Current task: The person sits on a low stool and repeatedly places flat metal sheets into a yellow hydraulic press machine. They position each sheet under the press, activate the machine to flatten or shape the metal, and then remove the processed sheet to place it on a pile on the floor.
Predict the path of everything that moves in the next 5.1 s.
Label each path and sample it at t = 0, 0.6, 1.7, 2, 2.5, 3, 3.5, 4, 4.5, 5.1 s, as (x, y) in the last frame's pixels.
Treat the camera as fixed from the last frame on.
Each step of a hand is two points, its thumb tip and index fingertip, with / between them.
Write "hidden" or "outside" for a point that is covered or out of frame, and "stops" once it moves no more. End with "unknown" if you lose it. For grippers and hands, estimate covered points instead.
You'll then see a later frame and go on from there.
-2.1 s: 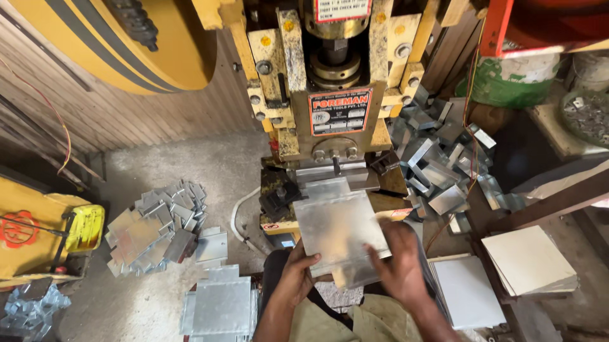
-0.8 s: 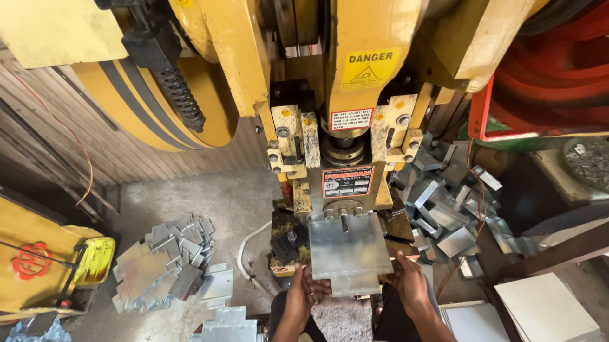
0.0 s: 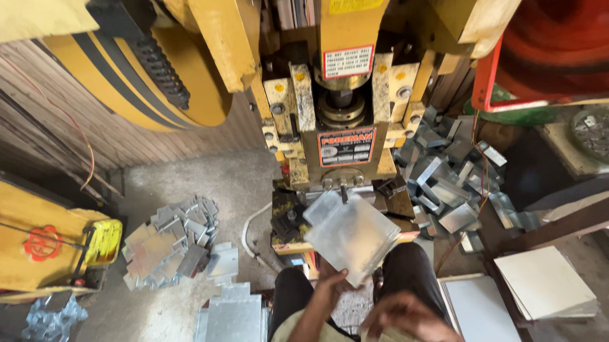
notched galvanized metal sheet: (350, 236) (346, 222) (348, 215) (380, 217) (348, 223) (348, 223) (349, 211) (349, 224) (347, 209) (348, 208)
left hand: (343, 272)/(339, 248) (313, 250)/(315, 244) (311, 241)/(338, 246) (344, 255)/(351, 245) (325, 253)/(325, 246) (340, 274)/(344, 272) (349, 228)/(354, 243) (304, 246)/(318, 234) (323, 237)/(316, 223) (328, 234)/(308, 215)
right hand: (382, 323)/(369, 325) (388, 247)/(380, 241) (386, 213)/(381, 212) (396, 237)/(396, 228) (360, 250)/(352, 256) (361, 247)/(353, 253) (389, 242)/(365, 251) (367, 237)/(385, 220) (363, 233)/(380, 209) (364, 225)/(384, 205)

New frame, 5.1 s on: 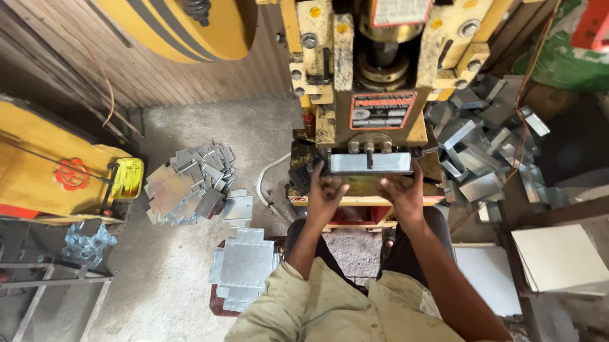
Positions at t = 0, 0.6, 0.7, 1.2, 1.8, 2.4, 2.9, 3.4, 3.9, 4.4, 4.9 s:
notched galvanized metal sheet: (369, 163) (393, 219) (426, 207) hidden hidden hidden hidden hidden hidden hidden hidden
notched galvanized metal sheet: (246, 264) (246, 264) (246, 264) (246, 264) (247, 272) (249, 273) (251, 277) (244, 275) (238, 276) (257, 237) (380, 205)
left hand: (346, 189)/(326, 168) (359, 270)/(357, 240) (361, 278)/(364, 253) (317, 244)/(313, 230) (286, 278)/(257, 258) (280, 279)/(267, 263) (245, 301)/(242, 304) (231, 302)/(227, 304) (215, 292)/(209, 297) (217, 261)/(203, 256) (344, 239)/(339, 230)
right hand: (385, 183)/(409, 163) (436, 227)/(427, 224) (466, 224)/(449, 218) (503, 171)/(478, 156) (379, 230)/(363, 230) (360, 243)/(348, 245) (360, 245)/(349, 248) (357, 247)/(347, 251) (359, 248)/(349, 251) (337, 278)/(328, 275) (407, 222)/(408, 206)

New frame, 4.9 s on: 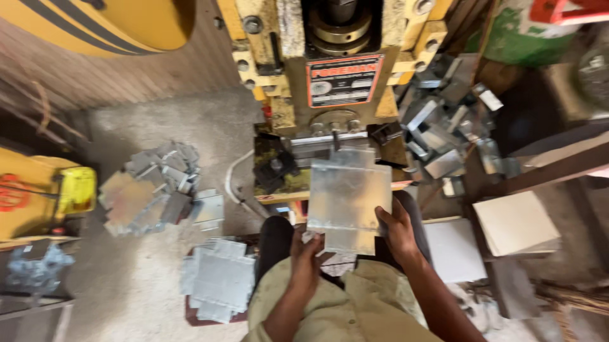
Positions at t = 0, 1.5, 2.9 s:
notched galvanized metal sheet: (349, 198) (341, 171) (345, 178)
left hand: (317, 233)/(311, 223) (299, 200)/(309, 201) (314, 205)/(316, 201)
right hand: (378, 209)/(378, 192) (390, 181)/(384, 171) (389, 192)/(382, 187)

